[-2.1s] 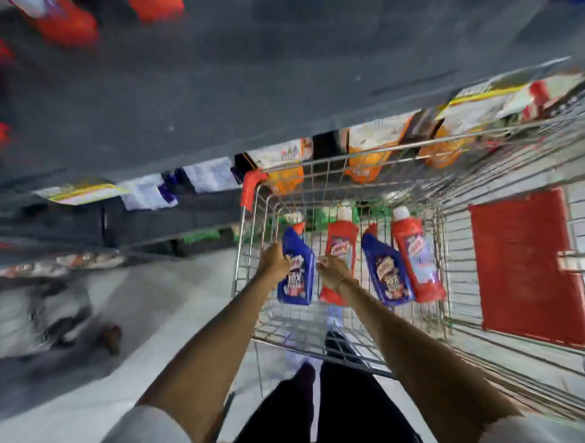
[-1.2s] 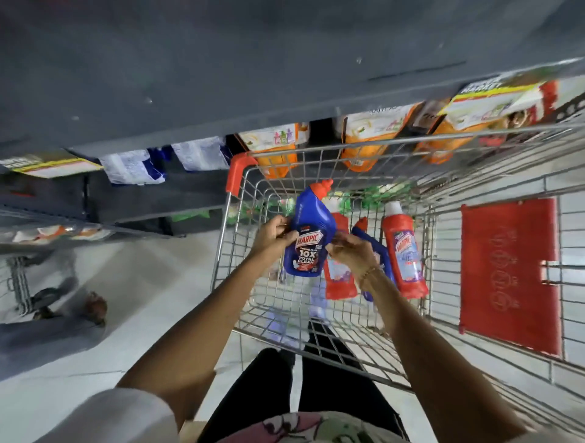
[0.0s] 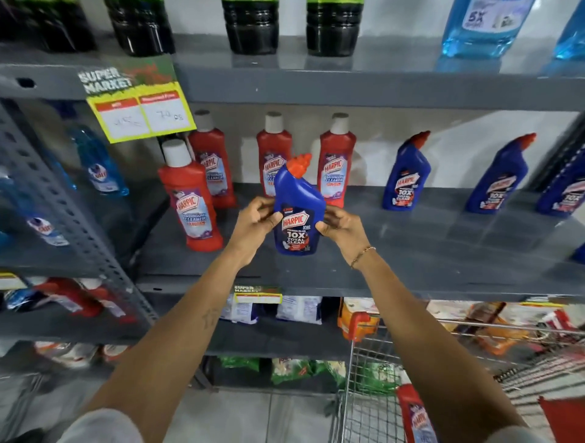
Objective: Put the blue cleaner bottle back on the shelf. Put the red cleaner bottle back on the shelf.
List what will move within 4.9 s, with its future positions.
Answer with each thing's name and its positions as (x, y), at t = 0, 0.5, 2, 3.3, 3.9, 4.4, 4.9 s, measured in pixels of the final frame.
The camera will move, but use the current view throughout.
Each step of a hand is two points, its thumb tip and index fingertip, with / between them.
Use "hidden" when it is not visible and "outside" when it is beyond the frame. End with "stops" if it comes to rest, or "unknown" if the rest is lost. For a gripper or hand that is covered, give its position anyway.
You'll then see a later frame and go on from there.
blue Harpic cleaner bottle: (297, 212) (361, 212) hidden (387, 211) stops
red Harpic cleaner bottle: (417, 418) (417, 418) (427, 430) (408, 273) (287, 215) (259, 204) (251, 204)
left hand: (281, 216)/(283, 205) (343, 218)/(344, 209) (419, 432)/outside (415, 297)/(414, 286) (276, 232)/(273, 224) (244, 215)/(241, 206) (233, 217)/(227, 211)
right hand: (318, 227)/(321, 209) (376, 228)/(377, 214) outside (443, 297)/(430, 281) (310, 237)/(306, 221) (274, 220)/(271, 209) (268, 220)/(265, 210)

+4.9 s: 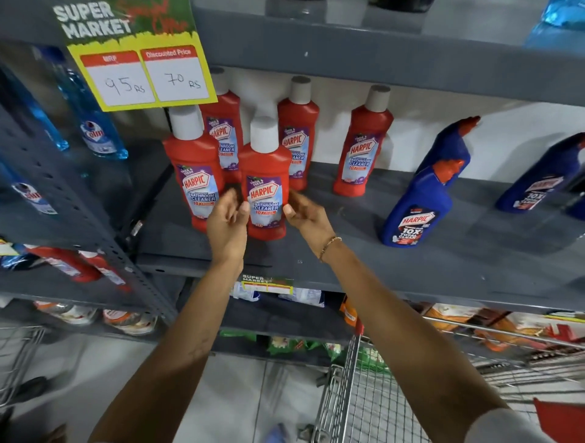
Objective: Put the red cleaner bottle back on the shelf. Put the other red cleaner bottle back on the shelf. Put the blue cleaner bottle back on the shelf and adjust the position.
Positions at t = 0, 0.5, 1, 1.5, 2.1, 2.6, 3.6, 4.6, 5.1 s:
red Harpic cleaner bottle: outside outside outside (494, 439) (503, 426) (513, 366) (371, 221) (341, 202) (341, 202)
left hand: (247, 203)/(240, 193) (422, 328)/(418, 330) (498, 434)/(500, 439) (495, 413)/(473, 409) (513, 414)/(487, 392) (534, 363)/(515, 328) (378, 212)/(371, 176) (391, 259)/(391, 260) (445, 401)/(441, 403)
right hand: (285, 207)/(282, 195) (441, 342)/(439, 345) outside outside outside (488, 419)/(490, 388) (347, 279)/(361, 250) (387, 283)/(384, 283) (496, 426)/(493, 433)

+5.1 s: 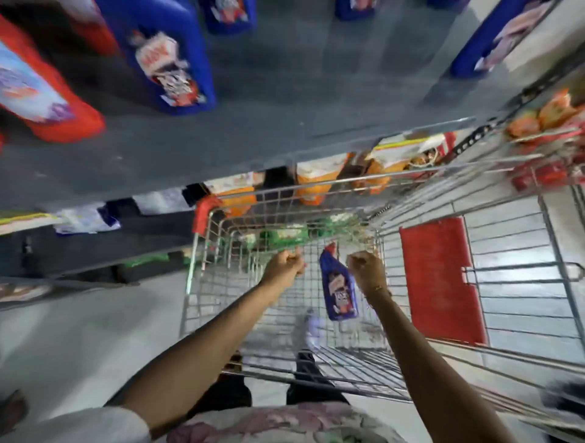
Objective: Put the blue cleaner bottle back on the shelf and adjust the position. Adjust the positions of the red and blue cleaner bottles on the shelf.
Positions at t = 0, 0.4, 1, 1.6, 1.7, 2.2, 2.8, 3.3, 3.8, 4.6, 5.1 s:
blue Harpic cleaner bottle: (163, 47) (163, 47) (163, 47) (163, 47) (163, 47) (163, 47) (155, 37) (217, 38) (226, 38) stops
red Harpic cleaner bottle: (32, 89) (32, 89) (32, 89) (32, 89) (32, 89) (32, 89) (32, 89) (32, 89) (32, 89) (32, 89) outside
blue Harpic cleaner bottle: (337, 285) (338, 285) (351, 256) (300, 64) (304, 33) (329, 32) (328, 31) (390, 18) (407, 18) stops
left hand: (301, 262)/(302, 265) (338, 281)/(333, 288) (343, 266)/(338, 258) (273, 98)/(267, 74) (275, 70)/(272, 43) (286, 68)/(281, 57) (205, 92)/(156, 73) (250, 90)/(210, 75) (256, 90)/(216, 71) (30, 154)/outside outside
right hand: (351, 265)/(348, 272) (362, 290)/(360, 296) (365, 267)/(369, 258) (332, 90)/(325, 53) (333, 65)/(328, 30) (351, 69)/(353, 26) (317, 97)/(336, 38) (369, 88)/(386, 36) (386, 89)/(399, 39) (168, 128)/(154, 115) (67, 139)/(76, 99)

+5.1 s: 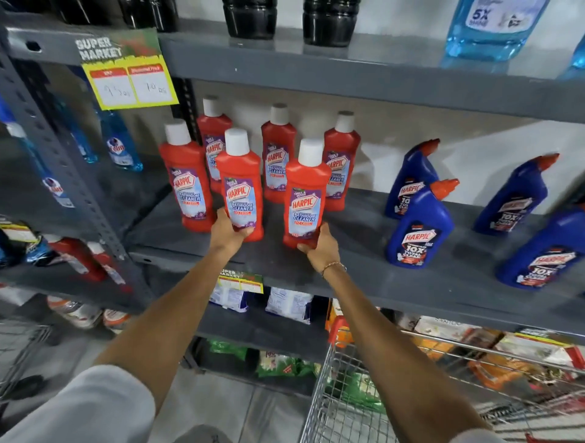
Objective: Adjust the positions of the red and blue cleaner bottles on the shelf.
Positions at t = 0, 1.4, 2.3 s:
red Harpic cleaner bottle: (240, 190) (265, 194) (265, 194)
red Harpic cleaner bottle: (305, 199) (332, 203) (332, 203)
left hand: (251, 230)/(232, 217) (294, 252)/(294, 242) (352, 300)/(344, 276)
right hand: (299, 248)/(313, 230) (358, 260)/(355, 256) (418, 262)/(426, 252)

